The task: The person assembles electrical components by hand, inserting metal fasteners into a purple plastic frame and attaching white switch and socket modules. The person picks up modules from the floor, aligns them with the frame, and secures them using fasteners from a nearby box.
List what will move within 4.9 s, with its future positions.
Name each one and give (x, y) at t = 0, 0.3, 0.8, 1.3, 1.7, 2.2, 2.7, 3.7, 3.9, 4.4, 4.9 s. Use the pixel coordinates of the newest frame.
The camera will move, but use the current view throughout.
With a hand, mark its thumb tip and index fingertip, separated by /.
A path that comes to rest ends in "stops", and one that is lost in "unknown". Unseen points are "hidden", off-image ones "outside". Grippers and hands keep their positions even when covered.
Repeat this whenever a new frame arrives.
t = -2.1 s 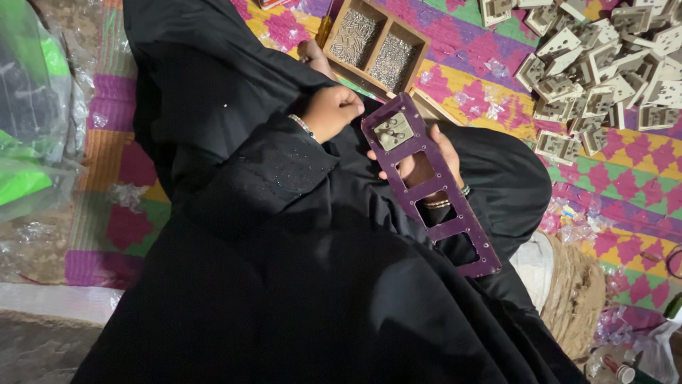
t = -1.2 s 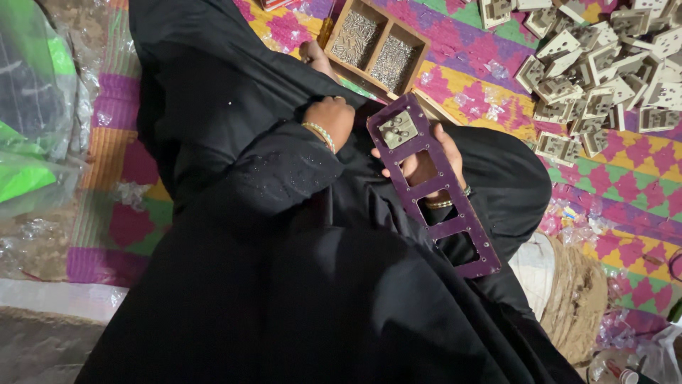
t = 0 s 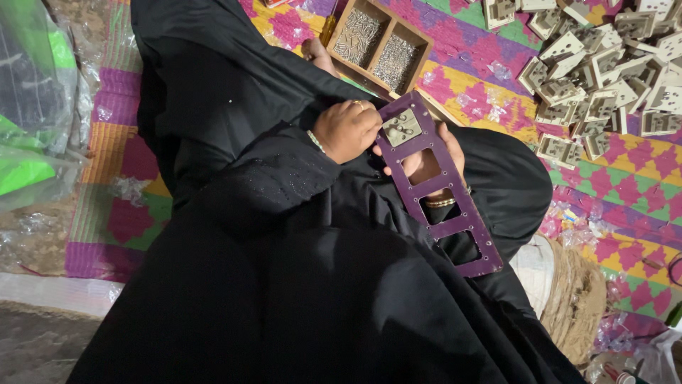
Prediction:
right hand: (444, 122)/(397, 115) (447, 123)/(404, 112) (453, 123)/(410, 110) (448, 121)/(399, 112) (447, 122)/(397, 114) (446, 124)/(399, 113) (448, 123)/(399, 114) (446, 123)/(397, 115) (446, 122)/(398, 116) (447, 124)/(404, 113) (444, 125)/(396, 115)

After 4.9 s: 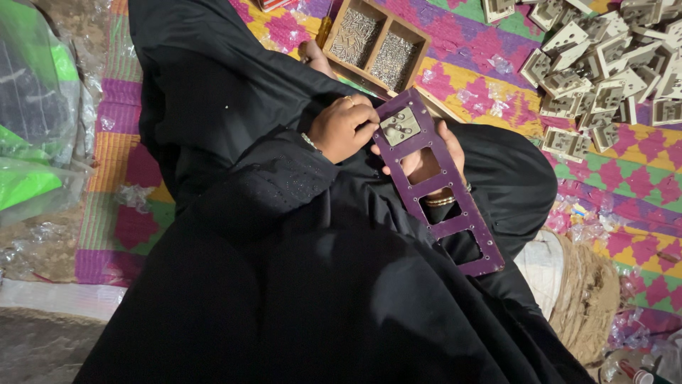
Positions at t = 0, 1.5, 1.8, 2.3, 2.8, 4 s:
left hand: (376, 124)/(372, 121) (371, 123)/(370, 114) (373, 123)/(370, 115) (373, 125)/(370, 116) (374, 124)/(370, 116) (366, 114)/(369, 110)

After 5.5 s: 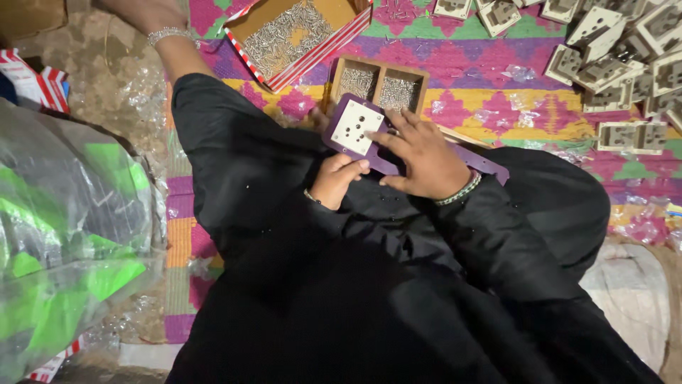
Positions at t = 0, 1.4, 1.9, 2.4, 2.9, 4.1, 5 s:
purple plastic frame with white socket module: (410, 153) hidden (472, 125) (426, 143) (449, 140) (437, 153) (436, 159)
left hand: (364, 164)/(367, 166) (372, 183)/(370, 173) (378, 133)/(369, 128) outside (376, 108)/(372, 110) (412, 87)/(412, 83) (405, 90)/(404, 88)
right hand: (386, 185)/(370, 132) (520, 85)/(547, 42) (509, 82)/(500, 57) (443, 91)/(437, 71) (465, 91)/(447, 72) (451, 106)/(418, 87) (439, 110)/(409, 91)

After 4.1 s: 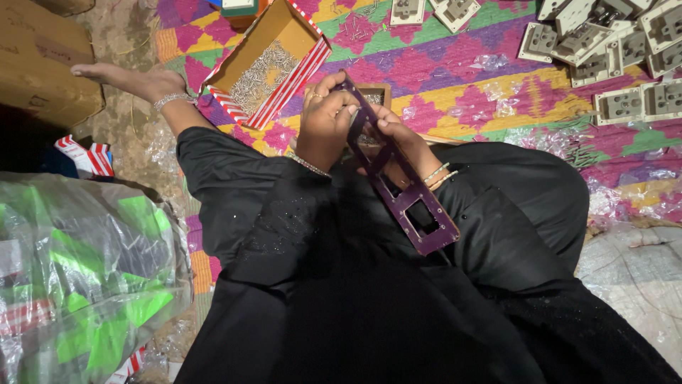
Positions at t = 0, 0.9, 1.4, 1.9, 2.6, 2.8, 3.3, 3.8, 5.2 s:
purple plastic frame with white socket module: (391, 165) (393, 172) (394, 171) (395, 172) (395, 171) (394, 171) (394, 170) (392, 173) (428, 136)
left hand: (353, 108)/(352, 104) (348, 113)/(347, 111) (347, 112)/(345, 109) (346, 113)/(344, 109) (350, 120)/(352, 115) (347, 120)/(348, 111) (345, 124)/(355, 119) (347, 127)/(356, 120) (372, 133)/(372, 133)
right hand: (382, 122)/(359, 106) (376, 126)/(356, 111) (376, 127)/(354, 114) (376, 127)/(352, 115) (378, 128)/(354, 114) (377, 129)/(354, 115) (377, 129)/(356, 115) (377, 127)/(356, 114) (442, 79)/(417, 58)

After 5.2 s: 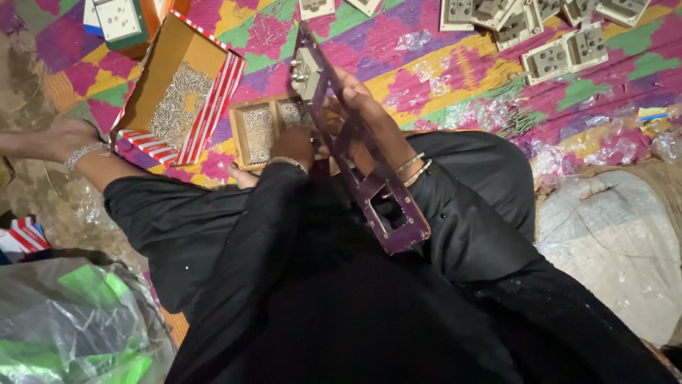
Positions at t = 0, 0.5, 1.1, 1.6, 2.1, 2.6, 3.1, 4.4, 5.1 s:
purple plastic frame with white socket module: (352, 144) (357, 140) (348, 149) (345, 151) (349, 151) (343, 149) stops
left hand: (312, 139)/(312, 138) (280, 129)/(277, 129) (285, 125)/(280, 123) (287, 126)/(284, 127) (293, 136)/(291, 124) (286, 124)/(285, 125) (284, 123)/(282, 122) (279, 124)/(271, 117) (274, 124)/(266, 116)
right hand: (347, 87)/(322, 65) (351, 83)/(322, 83) (343, 93)/(302, 106) (339, 98)/(303, 107) (341, 98)/(306, 104) (343, 102)/(303, 98) (343, 102)/(305, 102) (342, 106)/(300, 93) (341, 102)/(296, 103)

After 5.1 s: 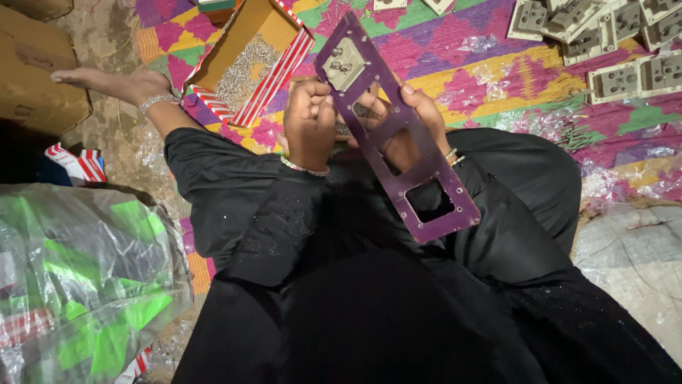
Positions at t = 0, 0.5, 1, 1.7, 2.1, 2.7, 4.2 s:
purple plastic frame with white socket module: (394, 129) (396, 130) (390, 135) (332, 185) (326, 200) (312, 136) (313, 116)
left hand: (334, 98)/(327, 88) (338, 99)/(329, 90) (331, 104)/(325, 96) (292, 179)/(257, 138) (298, 197)/(289, 147) (293, 160)/(257, 135) (309, 167)/(253, 128)
right hand: (407, 84)/(362, 79) (407, 85)/(365, 85) (397, 86)/(366, 70) (320, 191)/(304, 150) (320, 221)/(292, 184) (323, 172)/(292, 148) (460, 135)/(475, 127)

